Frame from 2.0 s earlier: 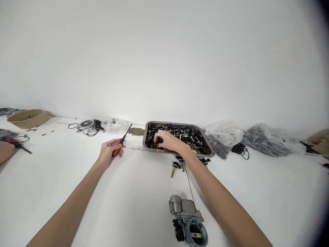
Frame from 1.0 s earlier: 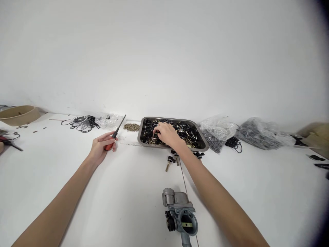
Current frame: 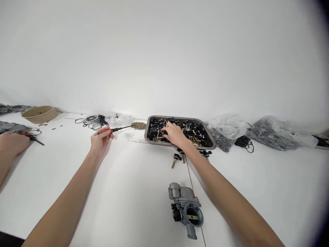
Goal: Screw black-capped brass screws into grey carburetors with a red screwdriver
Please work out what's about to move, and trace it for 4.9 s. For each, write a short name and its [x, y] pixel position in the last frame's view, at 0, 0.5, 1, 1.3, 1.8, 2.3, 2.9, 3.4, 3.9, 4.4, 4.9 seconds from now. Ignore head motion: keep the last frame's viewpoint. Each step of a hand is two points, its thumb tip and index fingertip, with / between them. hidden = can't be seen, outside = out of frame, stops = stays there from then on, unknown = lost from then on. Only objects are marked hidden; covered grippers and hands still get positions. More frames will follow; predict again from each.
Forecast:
right hand: [164, 135]/[161, 131] [164, 135]/[163, 132] [164, 135]/[163, 133] [164, 131]/[163, 133] [166, 131]/[164, 133] [162, 134]/[161, 134] [170, 129]/[168, 126] [165, 136]/[163, 135] [166, 137]/[165, 136] [164, 128]/[166, 129] [189, 180]/[190, 179]

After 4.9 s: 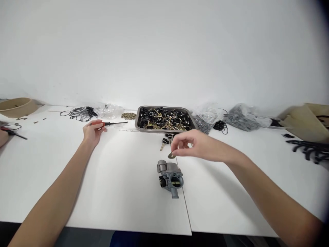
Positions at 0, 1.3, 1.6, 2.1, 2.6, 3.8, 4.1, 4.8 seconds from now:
red-handled screwdriver: [107, 124] [107, 124] [106, 123] [111, 120] [141, 137] [144, 139] stops
round brass valve plate: [172, 156] [176, 180] stops
left hand: [104, 125]/[101, 122] [104, 125]/[101, 122] [102, 124]/[100, 121] [104, 120]/[102, 115] [135, 135]/[137, 132] [140, 137]/[139, 132] [140, 138]/[139, 133] [142, 139]/[140, 133]
right hand: [172, 153]/[173, 153] [167, 165]/[169, 168] [168, 146]/[167, 152] [168, 148]/[166, 151] [166, 156]/[162, 148] [166, 155]/[165, 154] [165, 155]/[165, 154] [165, 154]/[167, 156]

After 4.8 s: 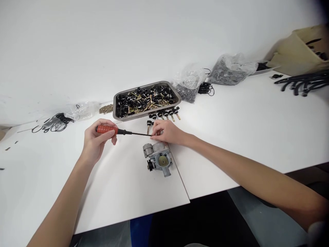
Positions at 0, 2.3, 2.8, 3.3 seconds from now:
red-handled screwdriver: [120, 132] hidden [134, 130] [139, 132]
right hand: [151, 138]/[153, 139] [164, 180]/[146, 167] stops

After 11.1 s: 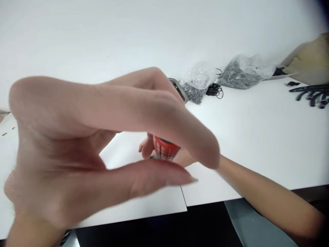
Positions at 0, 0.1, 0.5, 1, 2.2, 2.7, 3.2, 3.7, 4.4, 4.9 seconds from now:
grey carburetor: hidden hidden hidden [160, 160] [158, 167] stops

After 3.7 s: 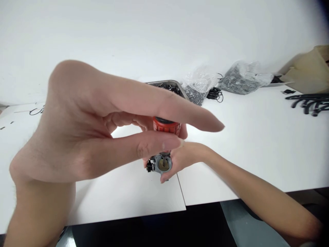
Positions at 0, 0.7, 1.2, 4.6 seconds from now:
right hand: [163, 184]/[146, 167] [163, 184]/[146, 167] [163, 185]/[146, 167] [162, 163]/[148, 160]

